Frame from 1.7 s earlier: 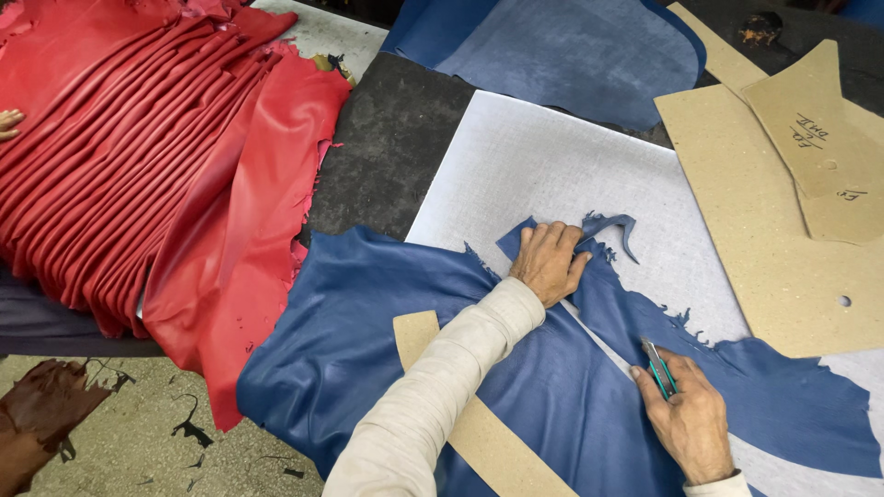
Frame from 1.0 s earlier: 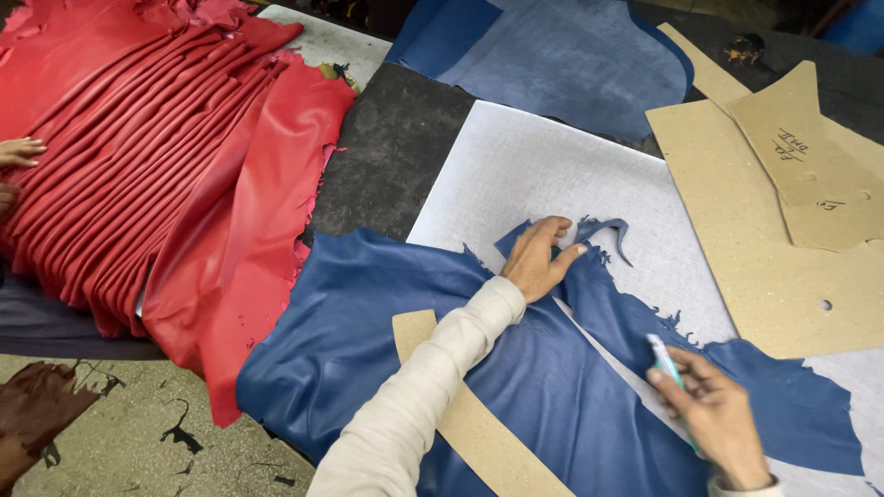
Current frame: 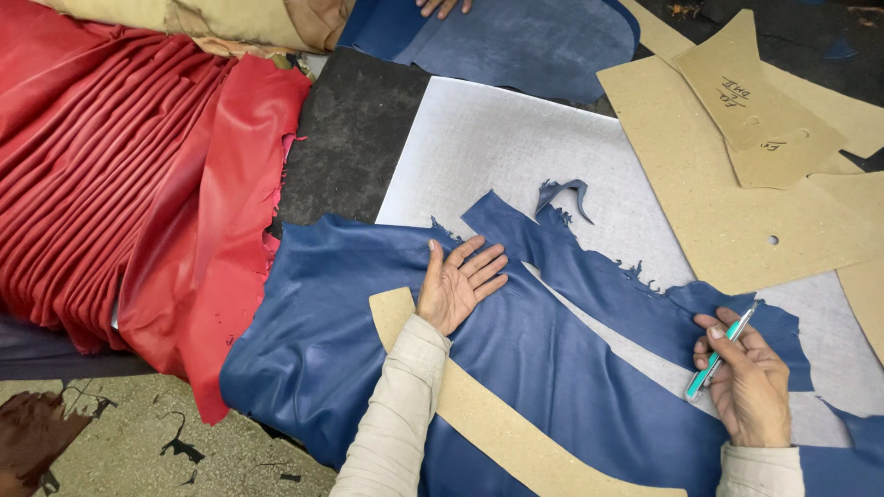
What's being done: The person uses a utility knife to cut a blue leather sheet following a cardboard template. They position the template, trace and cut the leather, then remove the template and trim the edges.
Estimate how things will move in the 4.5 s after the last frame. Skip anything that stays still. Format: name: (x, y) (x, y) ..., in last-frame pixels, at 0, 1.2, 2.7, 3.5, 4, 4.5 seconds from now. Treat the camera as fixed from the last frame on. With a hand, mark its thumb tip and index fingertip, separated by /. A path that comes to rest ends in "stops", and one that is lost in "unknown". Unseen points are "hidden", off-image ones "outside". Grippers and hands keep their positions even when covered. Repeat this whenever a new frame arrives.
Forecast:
ragged blue leather offcut: (602, 264) (602, 264) (602, 264) (602, 264) (602, 264) (562, 211)
left hand: (431, 242)/(484, 238) (434, 242)/(486, 238) (501, 227)/(475, 195) (497, 227)/(483, 197) (497, 227)/(484, 197) (490, 206)/(490, 179)

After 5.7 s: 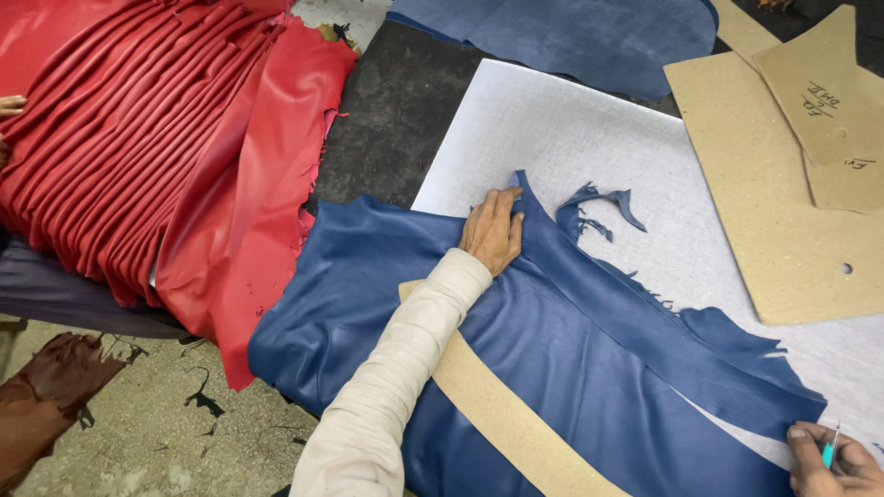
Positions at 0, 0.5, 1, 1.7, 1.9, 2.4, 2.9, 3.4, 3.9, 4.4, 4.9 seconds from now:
teal utility knife: (830, 450) (822, 456) (816, 460) (809, 442) (809, 434) (792, 412) (815, 425) (816, 419) (813, 427) (827, 411) (724, 369)
curved blue leather strip: (642, 338) (630, 328) (608, 316) (581, 317) (579, 317) (584, 323) (595, 313) (598, 315) (587, 309) stops
ragged blue leather offcut: (628, 280) (627, 284) (609, 280) (597, 295) (597, 295) (597, 292) (598, 277) stops
left hand: (519, 217)/(518, 189) (508, 232)/(517, 190) (494, 231)/(517, 198) (618, 404)/(624, 334) (654, 466)/(671, 385) (557, 252)/(558, 218) (565, 219)/(557, 191) (555, 312)/(574, 300) (638, 435)/(668, 395) (679, 484)/(725, 437) (545, 274)/(551, 240)
right hand: (790, 412)/(797, 423) (792, 433)/(796, 433) (795, 441)/(800, 436) (782, 426)/(805, 420) (782, 425)/(809, 418) (756, 400)/(786, 401) (788, 408)/(816, 414) (779, 399)/(819, 399) (776, 412)/(802, 401) (791, 404)/(820, 396) (713, 364)/(727, 352)

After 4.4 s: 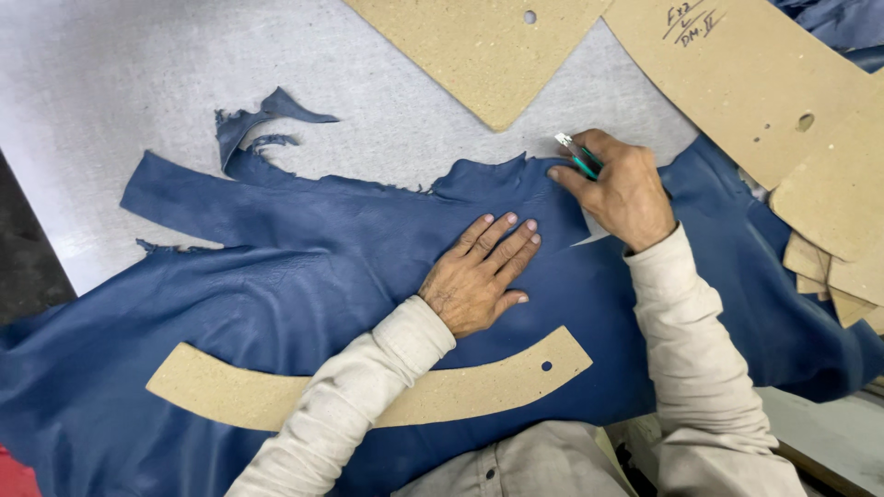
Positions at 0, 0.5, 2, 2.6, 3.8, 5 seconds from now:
teal utility knife: (580, 157) (483, 196) (319, 179) (350, 181) (409, 188) (422, 251)
left hand: (525, 300)/(532, 237) (290, 221)/(264, 182) (293, 208)/(248, 137) unknown
right hand: (555, 172)/(571, 148) (473, 197)/(475, 178) (337, 186)/(315, 172) (378, 192)/(351, 176) (445, 199)/(412, 183) (407, 260)/(384, 214)

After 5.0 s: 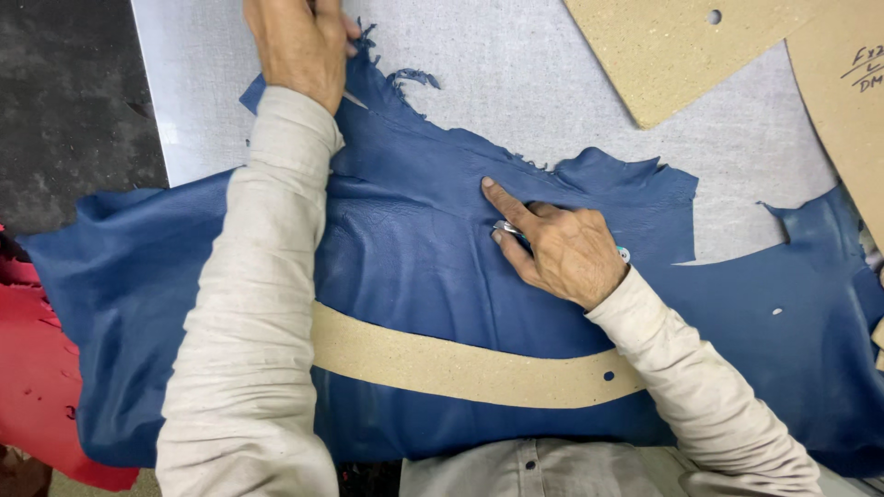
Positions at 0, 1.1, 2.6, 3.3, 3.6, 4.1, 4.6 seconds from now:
teal utility knife: (518, 232) (440, 67) (601, 247) (505, 158) (503, 161) (704, 228) (628, 225)
ragged blue leather offcut: hidden (412, 106) (487, 139) (475, 128) stops
right hand: (499, 237)/(491, 185) (427, 84)/(433, 40) (598, 253)/(602, 236) (517, 172)/(510, 151) (522, 175)/(509, 154) (666, 217)/(670, 205) (628, 237)/(631, 222)

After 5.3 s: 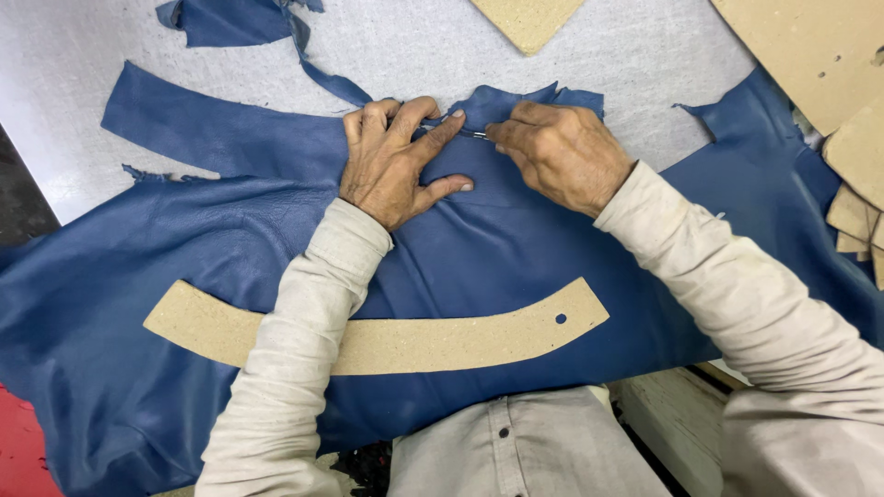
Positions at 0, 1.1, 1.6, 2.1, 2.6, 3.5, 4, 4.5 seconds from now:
teal utility knife: (483, 135) (545, 139) (570, 137) (644, 119) (678, 94) (528, 43) (540, 81) (660, 56)
ragged blue leather offcut: (338, 87) (338, 87) (338, 87) (338, 87) (338, 87) (356, 94) (355, 99) outside
left hand: (472, 195)/(463, 118) (465, 198)/(457, 123) (463, 201)/(454, 128) (460, 203)/(451, 130) (460, 202)/(454, 128) (503, 254)/(475, 154) (539, 266)/(507, 170) (516, 266)/(496, 184)
right hand: (509, 151)/(492, 130) (568, 147)/(539, 129) (589, 151)/(552, 126) (610, 142)/(575, 122) (643, 121)/(604, 102) (493, 35)/(515, 16) (513, 74)/(526, 46) (595, 67)/(652, 41)

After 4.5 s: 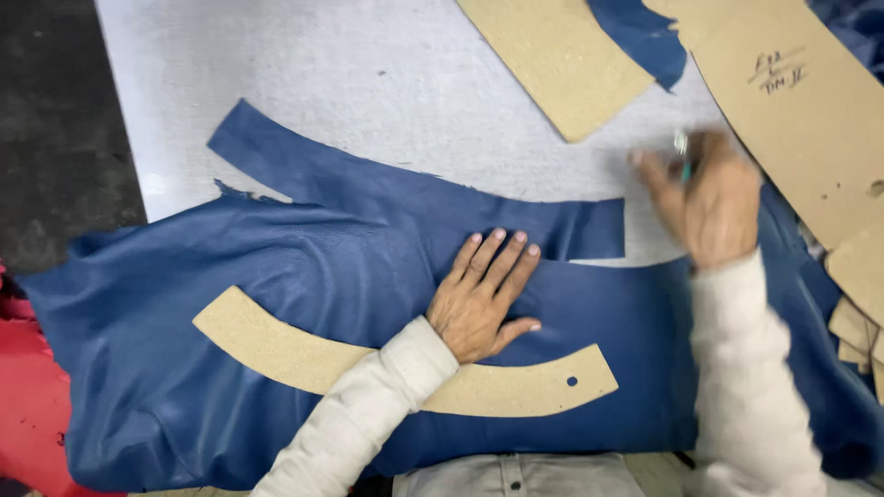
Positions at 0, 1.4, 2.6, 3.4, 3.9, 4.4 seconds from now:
teal utility knife: (684, 163) (286, 71) (609, 387) (768, 316) (780, 293) (794, 265)
large blue leather sheet: (435, 331) (435, 331) (451, 329) (480, 358) (456, 369) (395, 333)
curved cardboard template: (401, 382) (384, 376) (74, 181) (24, 250) outside outside
left hand: (535, 325)/(527, 248) (401, 400)/(393, 347) (54, 166)/(21, 115) (187, 292)/(145, 290) (68, 409)/(29, 432) (106, 243)/(85, 215)
right hand: (626, 163)/(678, 149) (296, 92)/(286, 59) (576, 364)/(589, 369) (734, 307)/(754, 311) (748, 337)/(786, 330) (756, 247)/(812, 230)

